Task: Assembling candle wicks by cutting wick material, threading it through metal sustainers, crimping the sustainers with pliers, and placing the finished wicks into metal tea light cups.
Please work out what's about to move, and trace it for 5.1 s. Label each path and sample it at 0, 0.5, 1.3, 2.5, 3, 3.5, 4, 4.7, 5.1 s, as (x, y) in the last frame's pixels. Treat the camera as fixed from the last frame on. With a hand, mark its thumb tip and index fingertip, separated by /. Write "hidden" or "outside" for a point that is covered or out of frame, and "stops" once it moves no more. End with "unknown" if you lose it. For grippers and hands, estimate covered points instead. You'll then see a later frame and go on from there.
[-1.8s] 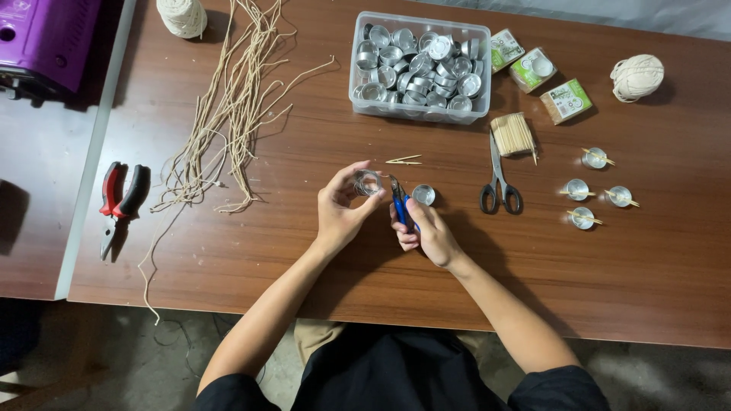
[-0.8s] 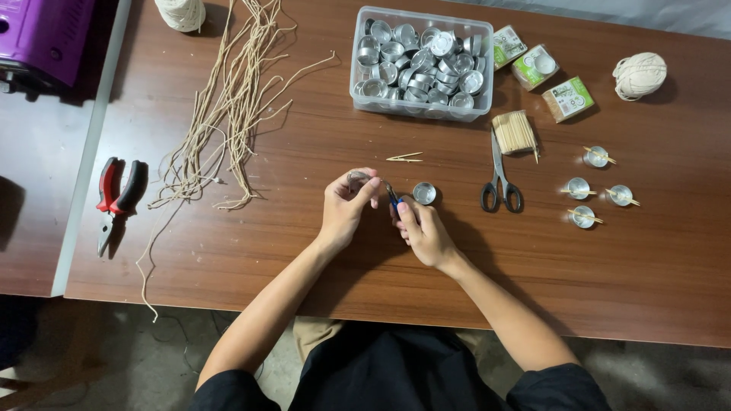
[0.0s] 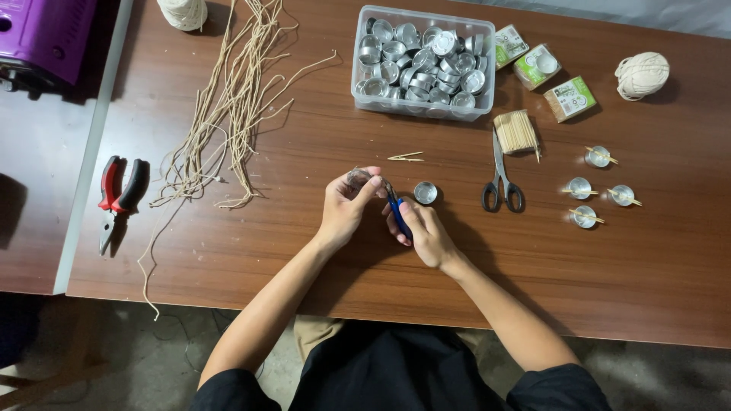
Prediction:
right hand: (403, 200)/(386, 220) (404, 201)/(391, 222) (402, 201)/(385, 223) (400, 204)/(392, 220) (404, 199)/(392, 234) (399, 210)/(409, 198) (397, 205)/(397, 229) (404, 201)/(389, 225) (404, 202)/(386, 226)

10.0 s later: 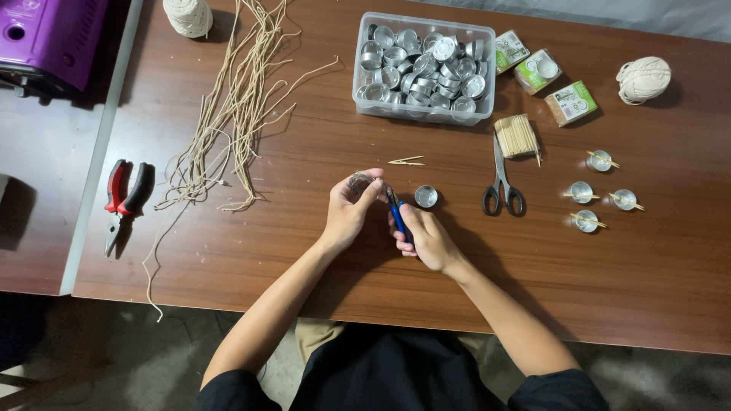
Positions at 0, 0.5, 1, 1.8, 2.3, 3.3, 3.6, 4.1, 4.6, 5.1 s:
blue-handled wire cutters: (396, 211) (404, 203) (395, 214) (395, 211) (405, 206) (397, 213) (399, 215) (399, 212) (404, 198) (412, 211)
small coil of metal wire: (359, 184) (359, 185) (360, 195) (357, 188) (358, 190) (356, 189) (358, 189) (330, 167) (283, 167) (297, 169)
left hand: (379, 182)/(382, 170) (380, 184)/(384, 172) (378, 193)/(380, 182) (382, 185)/(384, 172) (381, 188)/(383, 170) (377, 185)/(380, 170) (379, 188)/(381, 170) (351, 167)/(346, 151) (290, 162)/(287, 155) (374, 212)/(366, 191)
right hand: (403, 205)/(391, 228) (401, 210)/(408, 209) (404, 203)/(394, 234) (406, 207)/(392, 230) (403, 212)/(407, 208) (408, 206)/(388, 231) (409, 203)/(394, 235) (405, 211)/(386, 219) (413, 207)/(396, 198) (407, 210)/(399, 196)

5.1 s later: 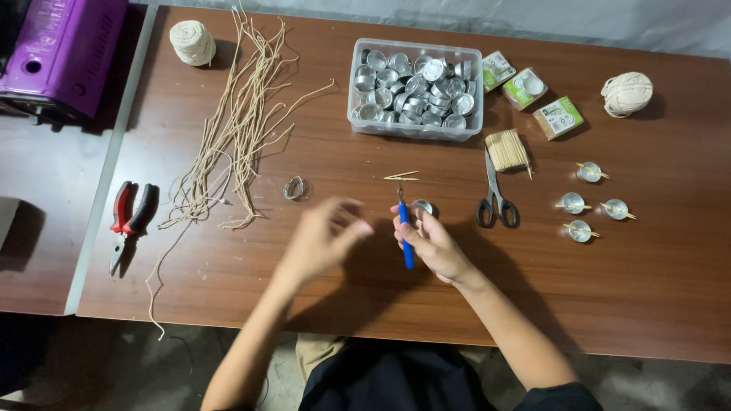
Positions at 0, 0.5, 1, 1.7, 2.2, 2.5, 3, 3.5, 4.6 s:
blue-handled wire cutters: (405, 226) (388, 206) (367, 209) (202, 183) (209, 185) stops
left hand: (369, 228)/(361, 207) (385, 219)/(398, 207) (353, 221)/(356, 204) (190, 190)/(181, 183) (224, 189)/(210, 174) (368, 241)/(370, 214) (364, 225)/(357, 223) (361, 224)/(354, 218) (363, 193)/(356, 189)
right hand: (402, 225)/(394, 211) (395, 228)/(391, 200) (382, 238)/(387, 212) (377, 246)/(381, 240) (383, 235)/(388, 237) (391, 226)/(396, 227) (410, 211)/(419, 213) (423, 204)/(431, 206) (424, 183)/(426, 174)

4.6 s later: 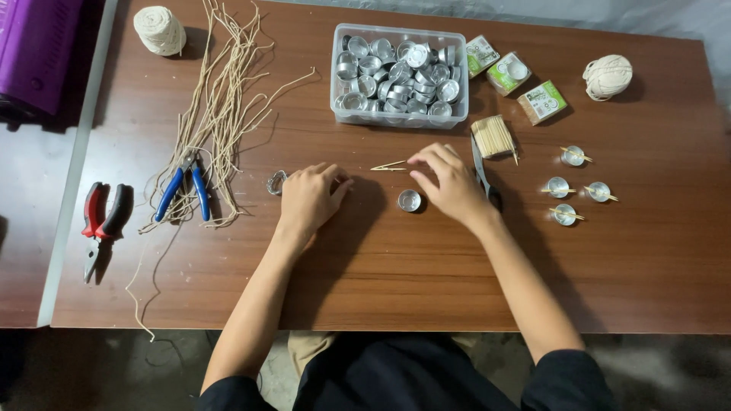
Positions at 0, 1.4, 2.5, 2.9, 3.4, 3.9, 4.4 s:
pair of wooden toothpicks: (388, 167) (388, 177) (384, 194) (380, 193) (382, 194) (374, 199) (372, 197)
left hand: (348, 186)/(341, 181) (371, 183)/(364, 169) (378, 190)/(379, 188) (369, 187)/(375, 191) (376, 196)/(383, 189) (378, 197)/(375, 195) (371, 195)/(370, 195)
right hand: (411, 173)/(412, 164) (402, 185)/(406, 183) (394, 201)/(391, 199) (389, 199)/(384, 191) (395, 194)/(390, 190) (387, 201)/(382, 200) (387, 199)/(380, 200)

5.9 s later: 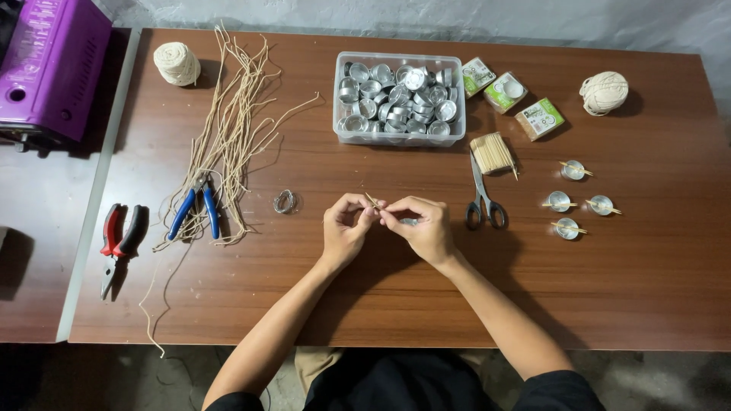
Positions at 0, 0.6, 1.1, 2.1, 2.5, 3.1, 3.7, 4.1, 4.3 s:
left hand: (377, 208)/(373, 210) (378, 207)/(374, 207) (377, 209)/(369, 192) (375, 207)/(371, 207) (374, 208)/(371, 207) (377, 208)/(376, 203) (387, 217)/(381, 205) (391, 220)/(385, 203) (382, 211)/(380, 206)

